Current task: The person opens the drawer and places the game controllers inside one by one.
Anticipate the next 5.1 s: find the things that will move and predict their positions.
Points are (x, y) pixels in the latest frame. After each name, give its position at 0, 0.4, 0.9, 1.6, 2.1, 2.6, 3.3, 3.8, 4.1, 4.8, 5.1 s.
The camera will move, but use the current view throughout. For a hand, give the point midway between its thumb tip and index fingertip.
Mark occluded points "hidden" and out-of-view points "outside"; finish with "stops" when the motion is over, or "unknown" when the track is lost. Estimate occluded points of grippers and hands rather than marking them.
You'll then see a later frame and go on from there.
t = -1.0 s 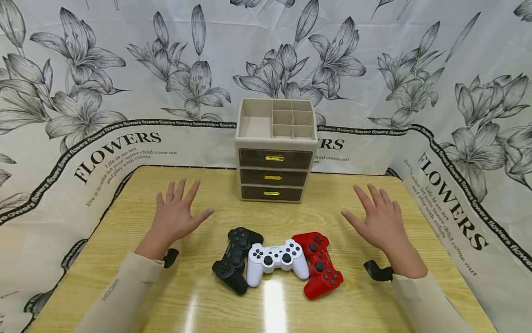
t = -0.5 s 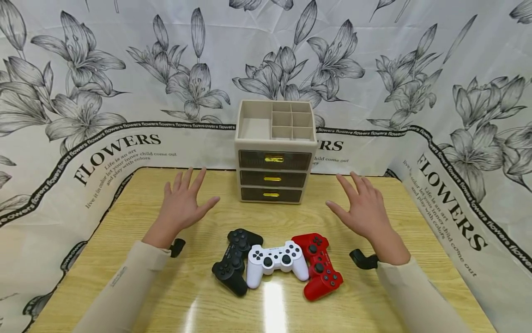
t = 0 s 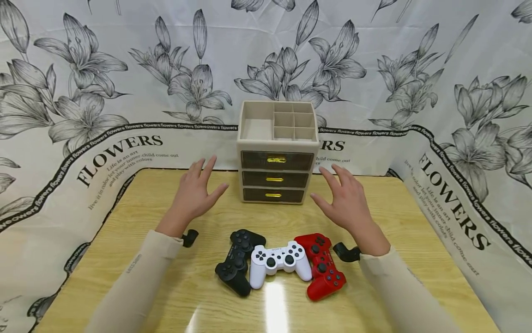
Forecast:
left hand: (230, 170) (239, 154) (245, 141) (251, 135) stops
right hand: (324, 181) (311, 175) (304, 171) (290, 167) (287, 165) (285, 162) (285, 158) (286, 158) (286, 160) (286, 165) (286, 169)

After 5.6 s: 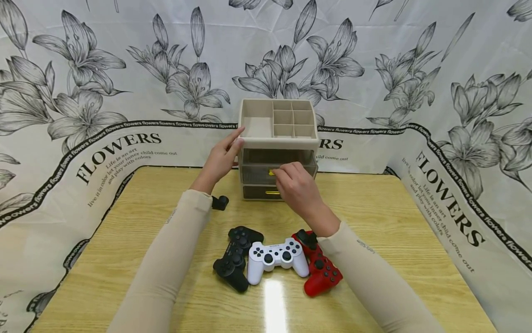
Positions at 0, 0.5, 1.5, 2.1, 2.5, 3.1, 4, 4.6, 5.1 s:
right hand: (284, 172) (284, 177) (282, 184) (283, 187) (285, 194) (284, 215) (279, 242) (278, 254) (278, 253)

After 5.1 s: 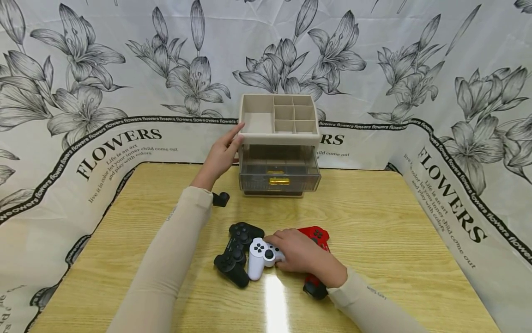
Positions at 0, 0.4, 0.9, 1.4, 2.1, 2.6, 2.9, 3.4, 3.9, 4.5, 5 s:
white game controller: (278, 252) (278, 252) (277, 249) (277, 245) (281, 227) (285, 215) (286, 208) (286, 188) (284, 160) (284, 145) (279, 150)
right hand: (279, 249) (279, 249) (278, 247) (277, 240) (280, 223) (283, 211) (284, 203) (282, 182) (283, 157) (284, 143) (281, 148)

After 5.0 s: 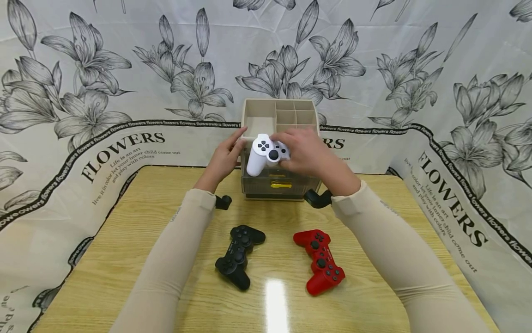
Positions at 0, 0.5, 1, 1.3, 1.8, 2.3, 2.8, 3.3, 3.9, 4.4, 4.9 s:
white game controller: (281, 153) (284, 157) (281, 165) (280, 165) (278, 165) (279, 167) (281, 168) (285, 169) (287, 162) stops
right hand: (283, 151) (284, 155) (283, 161) (284, 163) (282, 166) (281, 167) (282, 168) (284, 169) (285, 182) (283, 189) (284, 188)

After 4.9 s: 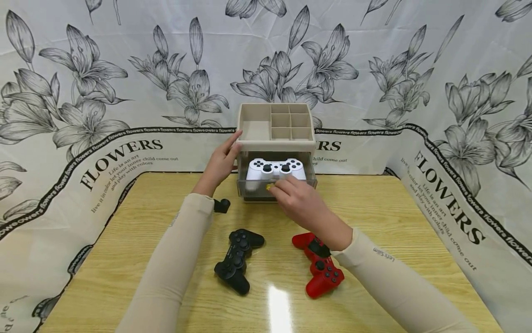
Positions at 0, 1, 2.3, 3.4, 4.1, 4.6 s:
translucent drawer with gold handle: (277, 182) (277, 176) (275, 165) (275, 159) stops
right hand: (281, 190) (282, 180) (280, 167) (281, 158) (285, 166) (283, 174)

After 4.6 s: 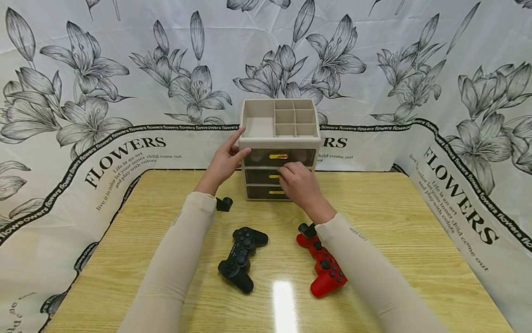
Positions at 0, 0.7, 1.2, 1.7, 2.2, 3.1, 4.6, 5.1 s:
translucent drawer with gold handle: (278, 177) (278, 176) (278, 177) (279, 182) (279, 187) (279, 193) stops
right hand: (287, 173) (283, 176) (284, 175) (282, 181) (282, 187) (284, 196) (275, 209) (261, 225)

